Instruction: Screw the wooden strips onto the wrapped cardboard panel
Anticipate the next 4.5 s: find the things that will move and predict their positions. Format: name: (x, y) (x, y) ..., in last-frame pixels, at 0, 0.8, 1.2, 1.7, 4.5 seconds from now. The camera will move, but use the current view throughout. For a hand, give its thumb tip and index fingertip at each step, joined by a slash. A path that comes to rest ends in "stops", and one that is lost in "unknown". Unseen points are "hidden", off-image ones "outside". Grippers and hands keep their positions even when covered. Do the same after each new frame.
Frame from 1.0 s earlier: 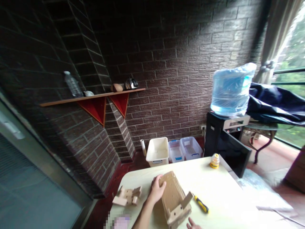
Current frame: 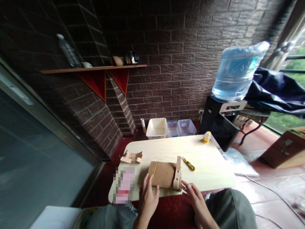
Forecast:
wrapped cardboard panel: (163, 175) (162, 173) (164, 169) (167, 167) (178, 173)
wooden strip bracket with holes: (178, 174) (177, 173) (177, 175) (170, 180) (161, 171)
left hand: (156, 186)/(154, 175) (177, 189)/(175, 180) (175, 187)/(176, 179) (159, 188)/(157, 169) (161, 172)/(164, 169)
right hand: (190, 186)/(185, 189) (189, 190)/(186, 191) (197, 177)/(195, 177) (188, 158)/(185, 159) (164, 167)/(163, 169)

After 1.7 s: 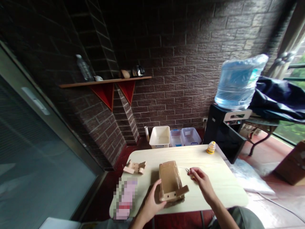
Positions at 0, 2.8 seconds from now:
wrapped cardboard panel: (170, 180) (182, 186)
wooden strip bracket with holes: (174, 194) (164, 184)
left hand: (162, 202)/(161, 181) (164, 184)/(167, 181)
right hand: (192, 171)/(190, 172) (168, 179)/(166, 182)

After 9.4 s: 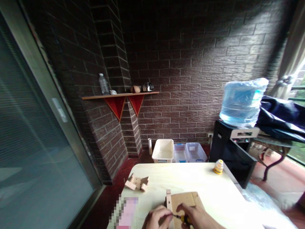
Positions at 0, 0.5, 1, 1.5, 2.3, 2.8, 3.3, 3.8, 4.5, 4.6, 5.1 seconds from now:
yellow and black screwdriver: (184, 219) (181, 208) (183, 207) (184, 211) (174, 192) (171, 192) (170, 190) (170, 191) (169, 189) stops
small metal screw: (172, 215) (169, 207) (169, 205) (170, 209) hidden hidden hidden hidden hidden hidden hidden
left hand: (171, 216)/(173, 220) (169, 210)/(172, 213) (168, 208)/(171, 210) (166, 212)/(171, 211) (168, 198)/(169, 203) (167, 203)/(171, 204) (167, 202)/(169, 205) (167, 203)/(169, 207) (166, 201)/(168, 204) (166, 201)/(168, 204) (166, 206)/(168, 203)
right hand: outside/(176, 214) (183, 213)/(177, 207) (185, 212)/(181, 206) (185, 215)/(179, 215) (168, 191)/(172, 193) (167, 193)/(171, 194) (167, 192)/(170, 194) (168, 192)/(170, 193) (167, 190)/(169, 191) stops

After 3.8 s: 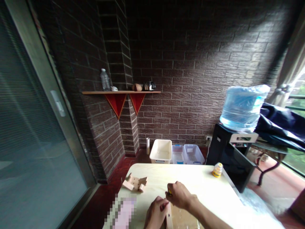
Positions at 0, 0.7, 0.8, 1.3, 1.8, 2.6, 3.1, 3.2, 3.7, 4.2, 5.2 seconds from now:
left hand: (166, 205)/(168, 209) (165, 203)/(168, 206) (166, 203)/(168, 206) (165, 207)/(167, 204) (167, 204)/(168, 208) (170, 202)/(171, 205) (172, 202)/(170, 201) (172, 203)/(170, 201) (171, 204)/(170, 203) (170, 203)/(173, 204) (170, 202)/(172, 205)

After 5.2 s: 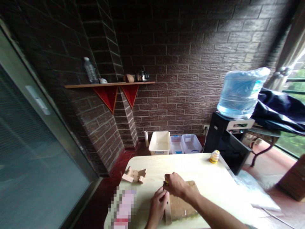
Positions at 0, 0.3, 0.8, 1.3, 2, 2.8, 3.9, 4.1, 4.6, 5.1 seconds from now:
right hand: (167, 185)/(167, 186) (167, 185)/(166, 185) (164, 189)/(164, 181) (165, 187)/(166, 185) (164, 190)/(166, 186) (166, 190)/(166, 189) (163, 192)/(165, 184) (162, 192)/(165, 183) (166, 185)/(164, 187) unknown

